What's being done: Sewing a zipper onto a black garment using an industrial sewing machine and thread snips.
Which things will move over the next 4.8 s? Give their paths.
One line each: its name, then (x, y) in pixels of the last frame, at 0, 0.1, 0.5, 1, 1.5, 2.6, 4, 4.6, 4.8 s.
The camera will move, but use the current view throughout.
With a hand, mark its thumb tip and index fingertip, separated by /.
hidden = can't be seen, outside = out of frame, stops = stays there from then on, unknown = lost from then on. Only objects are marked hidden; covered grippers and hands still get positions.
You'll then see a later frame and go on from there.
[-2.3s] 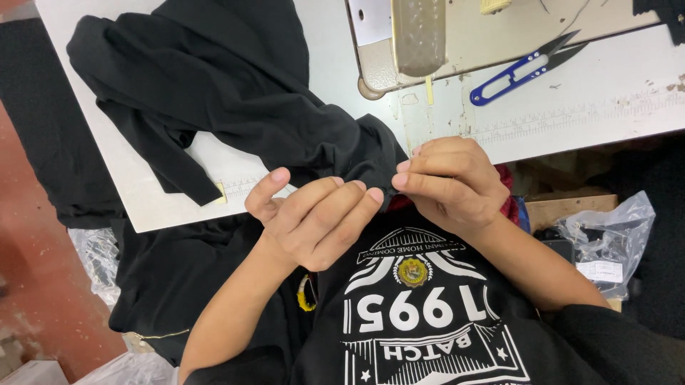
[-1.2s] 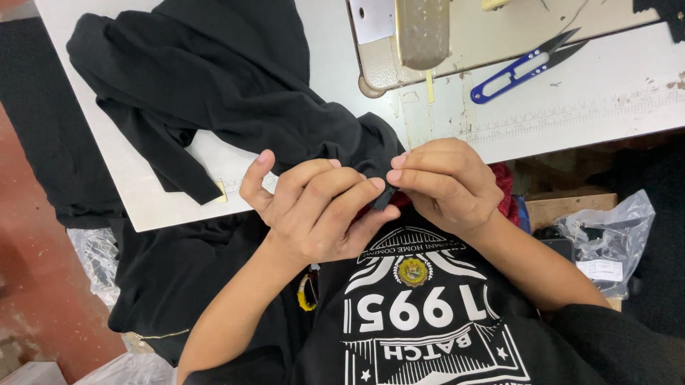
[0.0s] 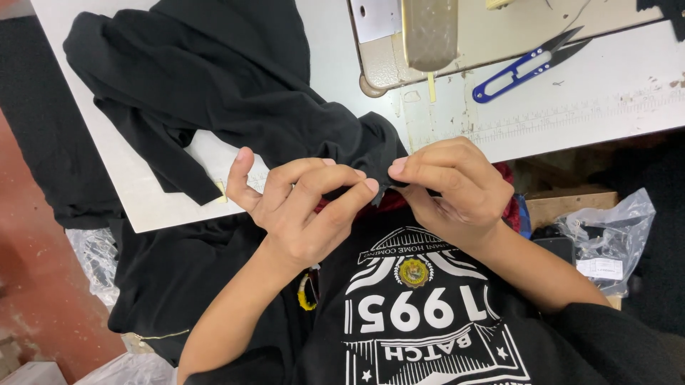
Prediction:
black garment with zipper: (228, 93) (227, 93) (226, 94) (229, 96) (231, 95) (233, 90) (238, 44) (232, 39) (231, 40)
left hand: (342, 172)/(372, 182) (352, 169)/(370, 185) (353, 184)/(367, 194) (340, 172)/(369, 178) (333, 177)/(374, 171) (353, 171)/(369, 178) (402, 35)/(367, 17) (403, 34)/(366, 24) (399, 25)/(368, 24)
right hand: (397, 168)/(398, 170) (399, 163)/(396, 175) (404, 167)/(393, 176) (398, 168)/(395, 177) (402, 167)/(395, 175) (398, 174)/(390, 168) (412, 46)/(415, 38) (414, 41)/(415, 33) (415, 39)/(413, 31)

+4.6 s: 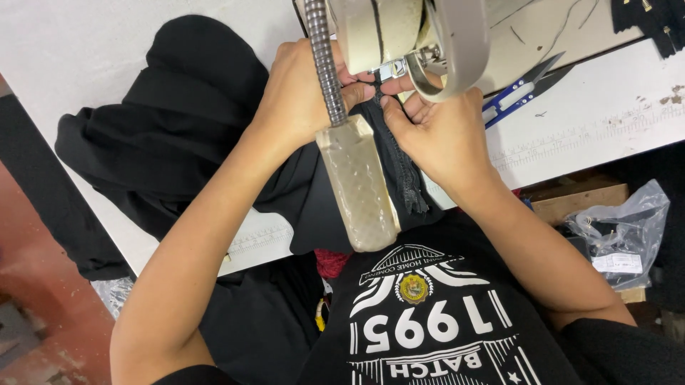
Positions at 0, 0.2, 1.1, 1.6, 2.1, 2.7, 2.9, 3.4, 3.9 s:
black garment with zipper: (209, 130) (208, 131) (206, 117) (203, 117) (203, 113) (208, 110) (209, 109) (206, 114) (201, 112)
left hand: (377, 90)/(337, 91) (371, 82)/(340, 87) (341, 55)/(330, 51) (320, 73)/(311, 68) (322, 57)/(314, 47) (328, 52)/(318, 39) (330, 53)/(319, 35) (337, 38)/(323, 14) (337, 27)/outside
right hand: (387, 101)/(387, 93) (387, 99)/(385, 92) (390, 93)/(420, 100) (390, 87)/(418, 102) (390, 82)/(417, 92) (383, 85)/(431, 57) (387, 85)/(416, 65) (386, 78)/(418, 98) (389, 61)/(420, 89)

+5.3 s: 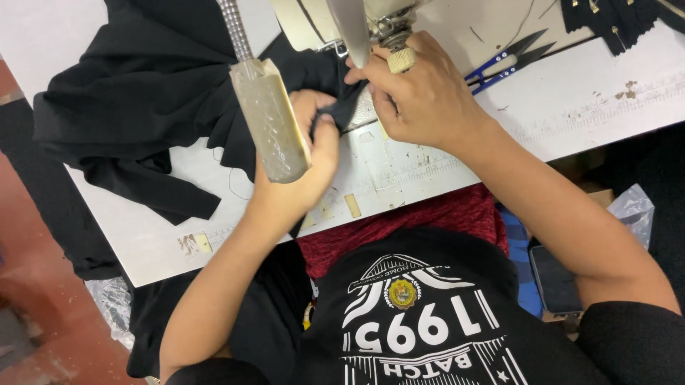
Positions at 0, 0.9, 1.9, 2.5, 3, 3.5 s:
left hand: (326, 119)/(334, 107) (385, 161)/(360, 134) (318, 96)/(326, 77) (330, 109)/(352, 103) (341, 147)/(351, 130) (360, 139)/(363, 144)
right hand: (382, 81)/(354, 75) (370, 118)/(366, 115) (367, 123)/(367, 134) (370, 123)/(367, 132) (396, 96)/(376, 87) (398, 85)/(372, 70)

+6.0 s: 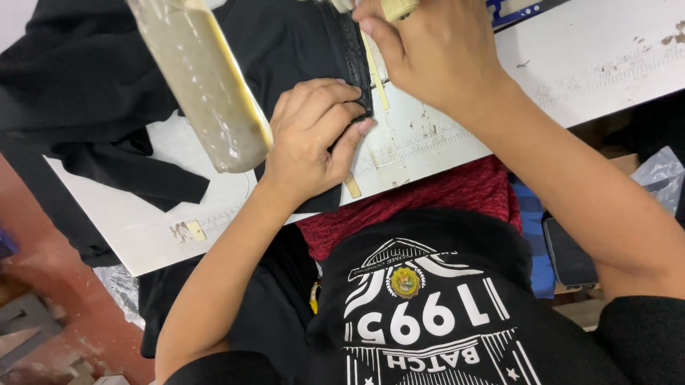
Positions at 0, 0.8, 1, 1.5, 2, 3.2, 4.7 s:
black garment with zipper: (161, 80) (231, 72) (231, 68) (158, 83) (158, 75) (161, 57) (161, 55)
left hand: (370, 117)/(361, 116) (365, 121)/(359, 114) (349, 112)/(350, 110) (336, 99)/(341, 99) (332, 68)/(334, 68) (319, 19)/(335, 31) (328, 10)/(309, 17)
right hand: (364, 15)/(365, 18) (394, 49)/(377, 55) (402, 52)/(373, 53) (348, 99)/(358, 81) (365, 77)/(360, 86) (370, 72)/(361, 82) (346, 79)/(364, 36)

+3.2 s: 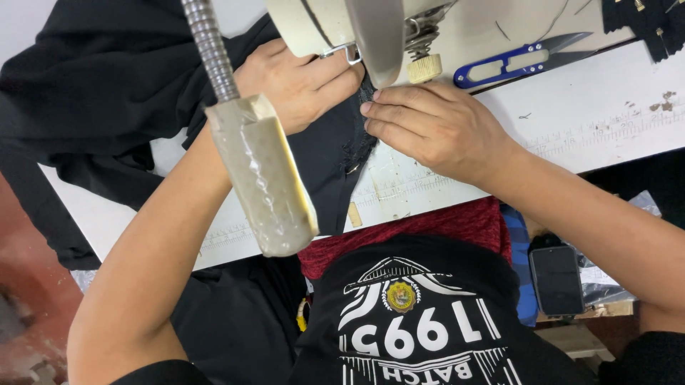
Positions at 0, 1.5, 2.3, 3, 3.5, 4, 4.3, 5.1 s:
black garment with zipper: (177, 86) (176, 81) (179, 78) (182, 78) (182, 77) (200, 74) (195, 66) (193, 65)
left hand: (335, 60)/(349, 71) (345, 52)/(325, 55) (334, 48)/(349, 57) (339, 50)/(357, 63) (328, 57)/(353, 53) (310, 65)/(321, 75) (307, 76)/(292, 99) (306, 77)/(284, 109)
right hand: (380, 112)/(371, 120) (356, 116)/(376, 76) (355, 123)/(400, 53) (355, 121)/(399, 51) (355, 117)/(392, 41) (359, 116)/(385, 71) (363, 114)/(374, 66) (361, 112)/(381, 70)

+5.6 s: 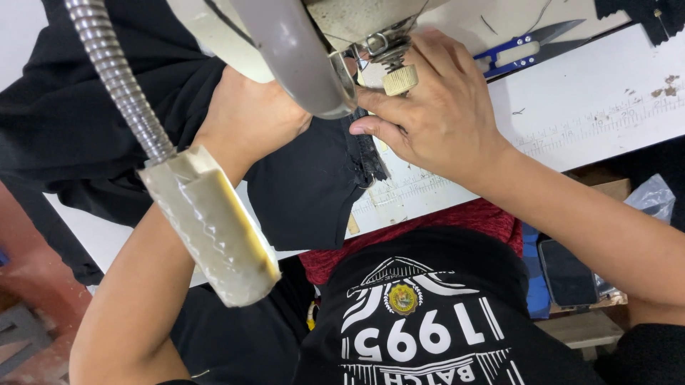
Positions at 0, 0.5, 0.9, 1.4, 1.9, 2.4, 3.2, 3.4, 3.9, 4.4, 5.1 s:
black garment with zipper: (171, 88) (173, 90) (174, 93) (186, 102) (186, 101) (178, 102) (187, 101) stops
left hand: (275, 78)/(284, 107) (276, 73)/(288, 103) (286, 71)/(298, 101) (277, 88)/(312, 95) (283, 82)/(304, 95) (293, 75)/(289, 99) (317, 81)/(313, 93) (298, 84)/(329, 94) (296, 90)/(325, 110) (319, 81)/(330, 89) (323, 93)/(329, 96)
right hand: (348, 127)/(358, 92) (349, 128)/(356, 93) (343, 129)/(357, 75) (343, 132)/(360, 83) (346, 134)/(360, 77) (345, 133)/(355, 79) stops

